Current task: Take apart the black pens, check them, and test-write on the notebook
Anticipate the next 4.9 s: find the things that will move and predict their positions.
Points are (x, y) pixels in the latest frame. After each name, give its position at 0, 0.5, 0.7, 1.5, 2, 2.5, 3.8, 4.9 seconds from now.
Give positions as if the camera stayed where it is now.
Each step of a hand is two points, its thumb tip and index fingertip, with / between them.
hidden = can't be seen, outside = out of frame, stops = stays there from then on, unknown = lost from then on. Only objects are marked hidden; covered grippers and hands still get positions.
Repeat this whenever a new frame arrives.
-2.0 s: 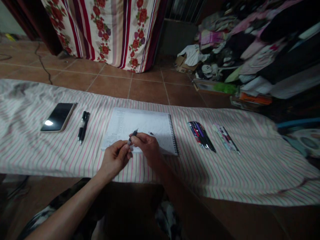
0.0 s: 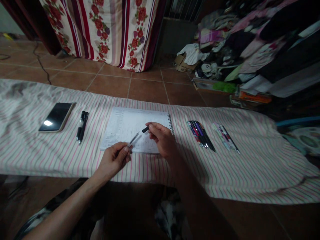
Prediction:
black pen grip sleeve: (146, 129) (144, 131) (143, 132) (137, 138) (134, 137) (133, 136) (137, 135) (134, 133)
left hand: (130, 147)/(132, 148) (131, 149)/(133, 150) (131, 149)/(133, 150) (131, 149)/(133, 151) (130, 147)/(132, 149) (129, 146)/(131, 146) (136, 145)/(134, 155) (134, 142)/(133, 154)
right hand: (149, 125)/(146, 126) (147, 127)/(144, 126) (147, 127)/(144, 127) (139, 135)/(138, 130) (133, 138)/(132, 135) (131, 139)/(129, 136) (132, 138)/(136, 148) (131, 137)/(125, 137)

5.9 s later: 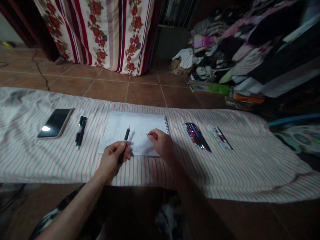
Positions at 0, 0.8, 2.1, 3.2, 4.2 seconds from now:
black pen: (123, 148) (128, 146) (129, 150) (129, 151) (131, 155)
black pen grip sleeve: (127, 135) (132, 140) (134, 145) (135, 145) (136, 150)
small pen tip cone: (149, 135) (145, 131) (142, 138) (141, 139) (141, 146)
left hand: (128, 142)/(131, 145) (132, 148)/(133, 151) (130, 152)/(131, 157) (131, 152)/(131, 159) (131, 157)/(132, 160)
right hand: (149, 136)/(148, 136) (147, 133)/(145, 130) (143, 138)/(141, 136) (142, 140)/(140, 138) (143, 147)/(139, 146)

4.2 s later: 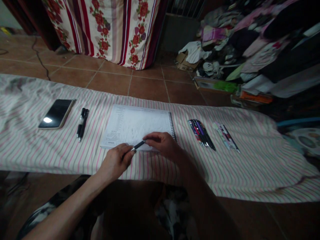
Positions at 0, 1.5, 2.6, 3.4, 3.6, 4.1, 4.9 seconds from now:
black pen: (134, 149) (134, 149) (140, 154) (146, 150) (146, 155) (148, 151) (144, 152)
black pen grip sleeve: (139, 145) (141, 146) (147, 153) (150, 143) (151, 144) (151, 144) (149, 144)
small pen tip cone: (145, 141) (148, 144) hidden (156, 137) (156, 137) (154, 138) (153, 139)
left hand: (134, 151)/(134, 155) (133, 153)/(136, 147) (136, 161)/(142, 153) (150, 153)/(151, 155) (151, 153)/(153, 158) (154, 156)/(150, 153) (149, 153)/(149, 155)
right hand: (146, 142)/(142, 141) (149, 144)/(145, 145) (155, 149)/(158, 158) (158, 139)/(150, 134) (158, 138)/(150, 135) (156, 137)/(150, 134) (154, 138)/(148, 135)

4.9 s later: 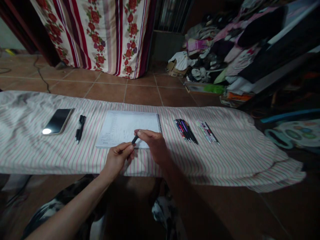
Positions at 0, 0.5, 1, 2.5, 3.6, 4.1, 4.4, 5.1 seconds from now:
black pen: (131, 145) (134, 147) (133, 152) (131, 145) stops

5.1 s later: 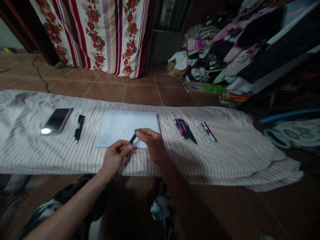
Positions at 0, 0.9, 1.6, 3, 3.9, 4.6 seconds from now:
black pen: (130, 143) (130, 143) (130, 143) (118, 137) (122, 133) (123, 135)
black pen grip sleeve: (133, 138) (133, 138) (133, 138) (114, 128) (116, 126) (116, 128)
small pen tip cone: (137, 133) (137, 132) (137, 133) (112, 122) (112, 120) (111, 125)
left hand: (135, 146)/(132, 147) (135, 146)/(132, 146) (135, 146)/(132, 146) (116, 137)/(120, 135) (123, 133)/(125, 130) (123, 134)/(124, 133)
right hand: (136, 133)/(135, 131) (136, 133)/(136, 133) (136, 133)/(134, 131) (121, 154)/(120, 138) (125, 149)/(126, 131) (129, 144)/(129, 132)

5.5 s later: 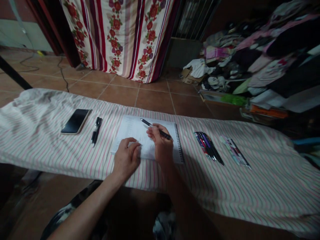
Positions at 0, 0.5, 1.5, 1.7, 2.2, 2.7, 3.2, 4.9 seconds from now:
black pen: (157, 130) (148, 132) (151, 132) (152, 132) (152, 132) (150, 129) (147, 130) hidden
black pen grip sleeve: (147, 123) (141, 129) (142, 131) (142, 131) (143, 133) (142, 128) (140, 128) hidden
small pen tip cone: (142, 120) (136, 127) (138, 130) (138, 130) (138, 133) (137, 127) (135, 128) hidden
right hand: (155, 126)/(153, 126) (140, 128)/(141, 128) (142, 128)/(141, 131) (143, 128)/(142, 131) (142, 129)/(142, 133) (141, 126)/(140, 127) (139, 127)/(137, 128) unknown

